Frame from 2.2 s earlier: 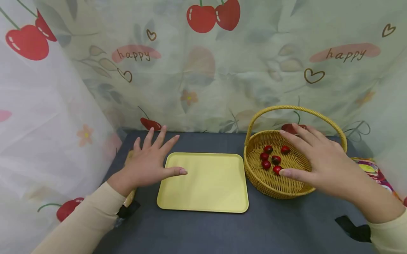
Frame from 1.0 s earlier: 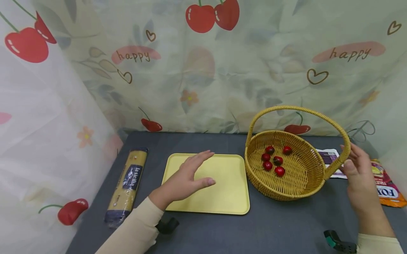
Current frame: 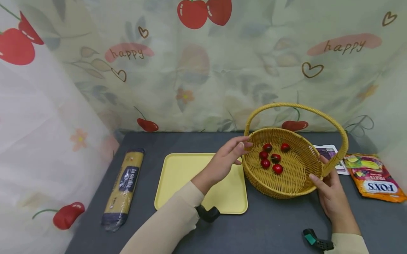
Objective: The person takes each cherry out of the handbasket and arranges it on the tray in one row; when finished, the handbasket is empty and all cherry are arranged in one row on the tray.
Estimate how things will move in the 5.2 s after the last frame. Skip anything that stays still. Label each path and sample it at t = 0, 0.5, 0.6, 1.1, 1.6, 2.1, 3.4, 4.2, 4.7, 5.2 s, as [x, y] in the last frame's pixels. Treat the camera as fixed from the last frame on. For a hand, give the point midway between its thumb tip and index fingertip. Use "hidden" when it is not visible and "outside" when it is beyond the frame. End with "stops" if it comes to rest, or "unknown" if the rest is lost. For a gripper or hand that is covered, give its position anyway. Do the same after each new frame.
red cherry: [265, 164] [265, 164] [265, 164] [265, 164] hidden hidden [270, 147] [233, 156] [231, 170] [237, 180]
left hand: [246, 140] [263, 127] [264, 126] [271, 133] [274, 153] [273, 164] [273, 145] [235, 152] [233, 169] [238, 179]

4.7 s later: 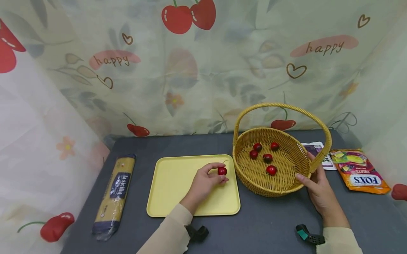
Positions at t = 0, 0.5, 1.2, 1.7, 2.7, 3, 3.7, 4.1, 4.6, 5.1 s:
red cherry: [222, 171] [229, 181] stops
left hand: [225, 170] [230, 180] [231, 181] [231, 179] [224, 153] [236, 144] [264, 136] [276, 141] [280, 151] [277, 174]

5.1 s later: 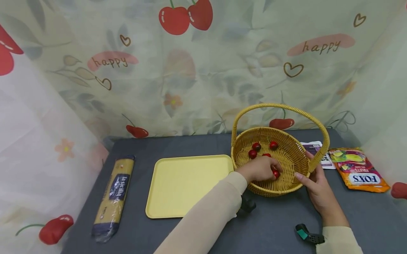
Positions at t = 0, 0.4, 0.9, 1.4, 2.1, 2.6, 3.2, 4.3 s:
red cherry: [275, 174] [276, 168] [277, 155] [265, 152] [249, 166] [226, 168] [219, 177] [219, 182]
left hand: [276, 173] [280, 168] [280, 155] [268, 151] [250, 165] [230, 167] [222, 176] [223, 179]

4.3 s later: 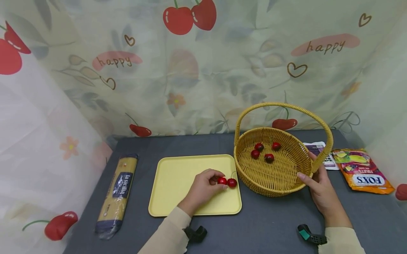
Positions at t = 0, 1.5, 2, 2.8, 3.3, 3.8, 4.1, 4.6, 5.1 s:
red cherry: [255, 154] [255, 154] [255, 154] [255, 154] hidden hidden hidden [265, 147] [259, 148]
left hand: [225, 179] [217, 156] [236, 140] [258, 129] [263, 149] [260, 159] [258, 161] [269, 146] [263, 146]

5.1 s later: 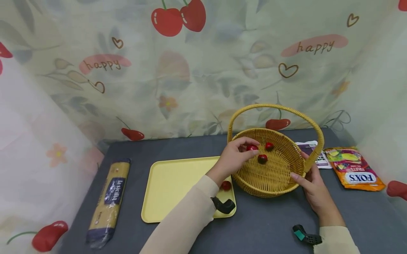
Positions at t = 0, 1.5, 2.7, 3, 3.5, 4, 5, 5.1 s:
red cherry: [252, 150] [203, 177] [207, 186] stops
left hand: [257, 147] [206, 176] [209, 183] [208, 181] [198, 167] [210, 161] [260, 135] [263, 136]

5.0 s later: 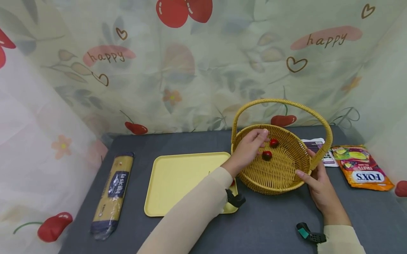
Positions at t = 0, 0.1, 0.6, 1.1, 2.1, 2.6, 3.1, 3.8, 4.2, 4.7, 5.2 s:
red cherry: [266, 155] [266, 155] [266, 155] [267, 156] [272, 148] [270, 148] [248, 157] [207, 170] [199, 175] [199, 181] [200, 182]
left hand: [265, 132] [268, 133] [270, 149] [268, 157] [276, 149] [272, 148] [251, 157] [211, 169] [203, 174] [203, 178] [203, 179]

